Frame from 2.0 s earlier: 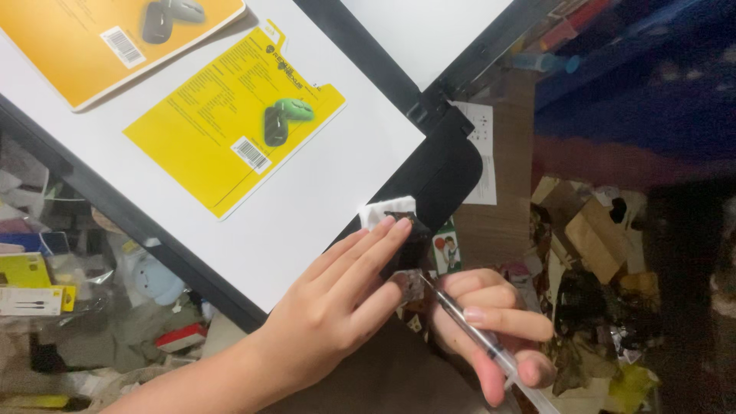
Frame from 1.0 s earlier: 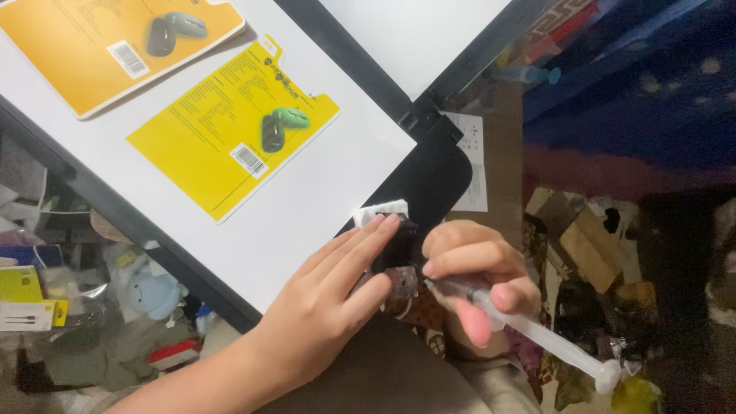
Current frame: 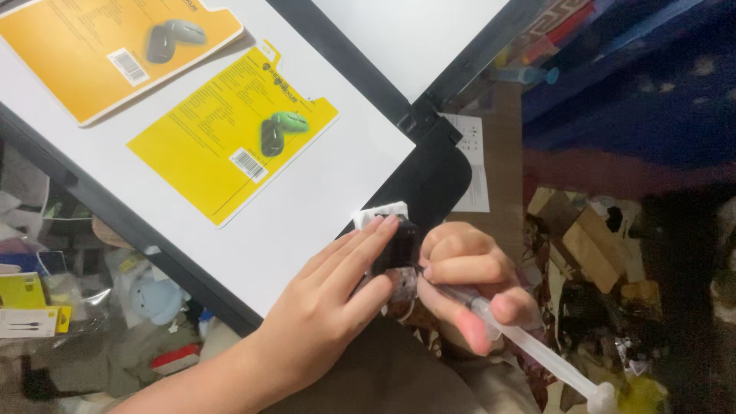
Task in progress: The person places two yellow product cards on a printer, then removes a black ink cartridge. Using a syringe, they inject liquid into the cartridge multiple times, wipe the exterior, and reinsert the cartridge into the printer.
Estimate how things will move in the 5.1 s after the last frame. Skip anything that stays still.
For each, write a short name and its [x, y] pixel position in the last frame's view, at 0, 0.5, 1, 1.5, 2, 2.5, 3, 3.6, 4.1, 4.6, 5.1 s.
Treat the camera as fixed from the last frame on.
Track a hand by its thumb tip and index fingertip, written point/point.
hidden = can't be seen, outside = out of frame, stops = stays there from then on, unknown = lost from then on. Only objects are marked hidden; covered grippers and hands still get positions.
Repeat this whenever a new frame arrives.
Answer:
clear plastic syringe with needle: [501, 324] [504, 315] [510, 317] [502, 326] [488, 325] [493, 265] [498, 242] [544, 282] [504, 260] [467, 269] [467, 274]
black ink cartridge: [399, 253] [399, 253] [400, 253] [402, 251] [398, 252] [400, 264] [394, 273] [408, 300] [398, 303] [395, 293] [393, 312]
left hand: [379, 303]/[377, 281] [380, 301]/[378, 278] [380, 300]/[378, 281] [383, 300]/[382, 277] [380, 299]/[375, 278] [369, 291]/[387, 257] [367, 300]/[400, 266] [379, 340]/[420, 316] [376, 338]/[384, 270] [380, 336]/[408, 226] [384, 358]/[415, 221]
right hand: [488, 353]/[510, 301] [492, 347]/[515, 300] [503, 347]/[520, 301] [495, 360]/[524, 319] [464, 353]/[495, 311] [448, 265]/[517, 221] [460, 238]/[615, 226] [502, 273]/[690, 268] [464, 264]/[608, 218] [430, 268]/[548, 201] [426, 277]/[552, 209]

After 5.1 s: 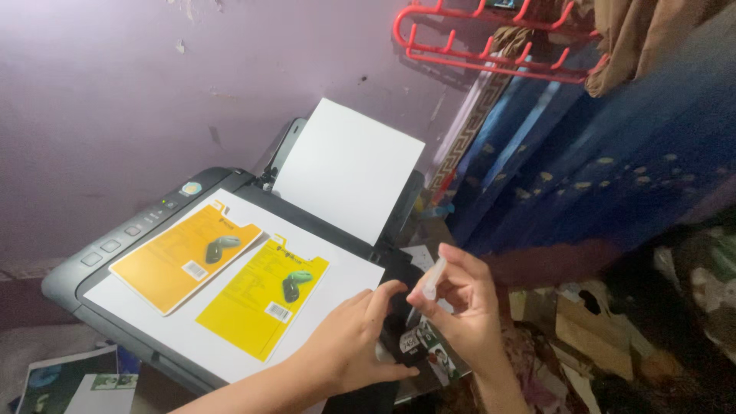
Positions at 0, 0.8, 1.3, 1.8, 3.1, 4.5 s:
clear plastic syringe with needle: [429, 287] [441, 289] [435, 289] [452, 291] [434, 299] [448, 298]
left hand: [412, 372]/[398, 282] [400, 360]/[399, 286] stops
right hand: [413, 300]/[445, 245] [425, 295]/[469, 262] [424, 295]/[462, 267] [443, 294]/[487, 266] [432, 300]/[461, 284] [451, 299]/[482, 285]

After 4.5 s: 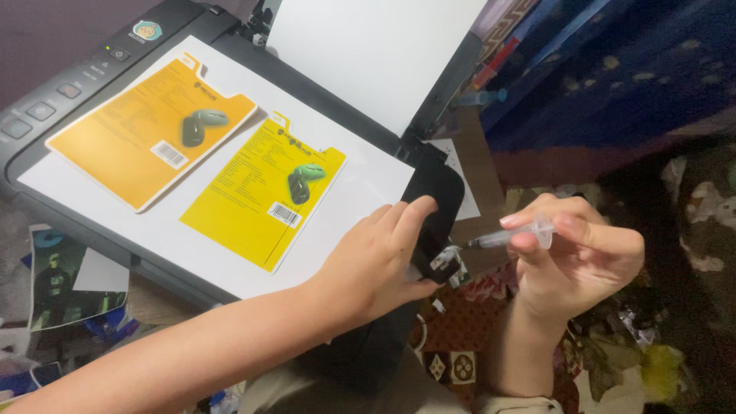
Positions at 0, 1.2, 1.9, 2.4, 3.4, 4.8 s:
clear plastic syringe with needle: [512, 236] [578, 212] [540, 209] [548, 196] [544, 248] [501, 332]
left hand: [428, 288]/[427, 203] [428, 286]/[429, 222] [431, 294]/[417, 238] [429, 299]/[415, 233] [423, 286]/[430, 220] [419, 267]/[433, 230]
right hand: [519, 239]/[566, 224] [615, 206]/[627, 205] [533, 197]/[576, 196] [535, 190]/[586, 180] [528, 243]/[608, 242] [480, 349]/[508, 309]

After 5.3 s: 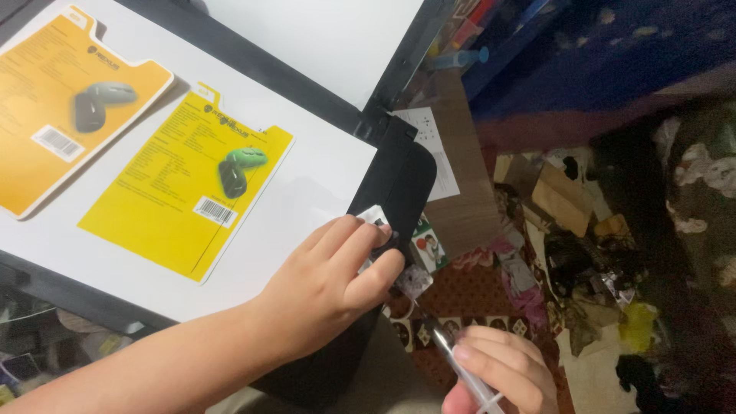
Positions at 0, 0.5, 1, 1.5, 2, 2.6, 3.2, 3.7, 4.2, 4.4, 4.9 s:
clear plastic syringe with needle: [469, 374] [460, 372] [473, 339] [464, 290] [449, 267] [442, 264] [440, 264] [532, 298] [681, 349] [687, 345] [700, 350]
left hand: [379, 290]/[395, 255] [380, 283]/[397, 257] [381, 296]/[395, 250] [389, 295]/[379, 223] [387, 296]/[377, 222] [386, 293]/[378, 219] [387, 293]/[379, 222] [386, 296]/[380, 226] [394, 294]/[387, 224] stops
right hand: [440, 383]/[470, 346] [429, 382]/[462, 349] [432, 344]/[473, 306] [431, 290]/[533, 279] [420, 269]/[500, 257] [421, 264]/[493, 251] [423, 265]/[477, 248] [580, 312]/[651, 292] outside/[691, 346] [730, 393]/[690, 351] outside/[722, 355]

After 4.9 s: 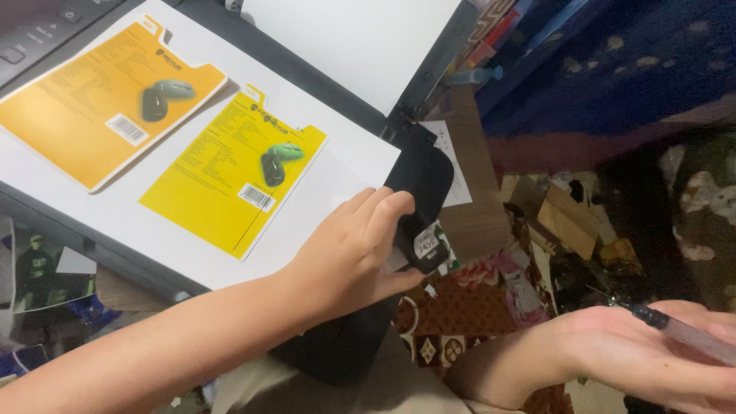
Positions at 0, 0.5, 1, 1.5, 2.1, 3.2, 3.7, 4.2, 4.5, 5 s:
clear plastic syringe with needle: [696, 338] [636, 245] [549, 202] [592, 165] [560, 64] hidden hidden hidden hidden hidden
black ink cartridge: [423, 241] [426, 240] [421, 230] [427, 259] [425, 261] [425, 249] [424, 253] [417, 258] stops
left hand: [412, 276]/[408, 206] [415, 280]/[397, 199] [413, 273]/[377, 170] [423, 295]/[398, 205] [418, 298]/[399, 206] [422, 290]/[404, 203] [418, 297]/[415, 219] [407, 297]/[402, 217] [403, 289]/[373, 202] [408, 287]/[374, 196]
right hand: outside/[716, 343] [699, 268]/[685, 258] [575, 202]/[569, 190] [624, 166]/[620, 170] [556, 53]/[577, 60] [536, 211]/[539, 191] [473, 271]/[413, 234] [451, 291]/[387, 226] [483, 273]/[406, 222] [478, 279]/[412, 225]

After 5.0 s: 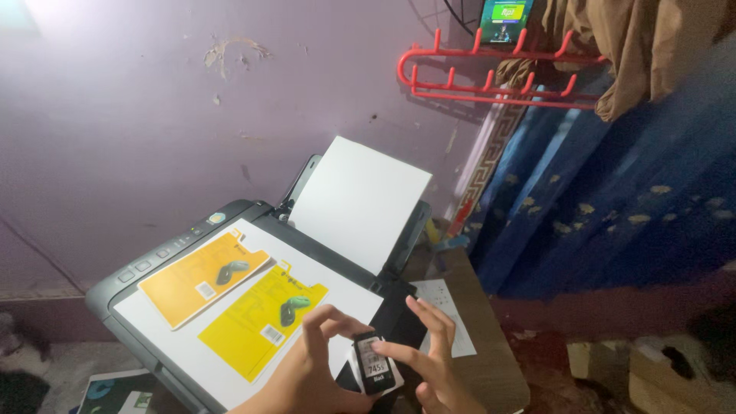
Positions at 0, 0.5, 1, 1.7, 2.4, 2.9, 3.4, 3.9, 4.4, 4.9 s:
black ink cartridge: [374, 362] [371, 354] [365, 360] [326, 347] outside outside outside outside outside outside
left hand: [372, 395]/[341, 316] [374, 389]/[339, 305] [370, 397]/[335, 314] [331, 388]/[314, 302] outside/[55, 384] outside/[98, 413] outside/[134, 408] outside/[161, 405] outside outside
right hand: [419, 383]/[380, 346] [422, 395]/[380, 354] [416, 381]/[378, 351] [427, 378]/[398, 343] outside outside outside outside/[211, 400] outside outside

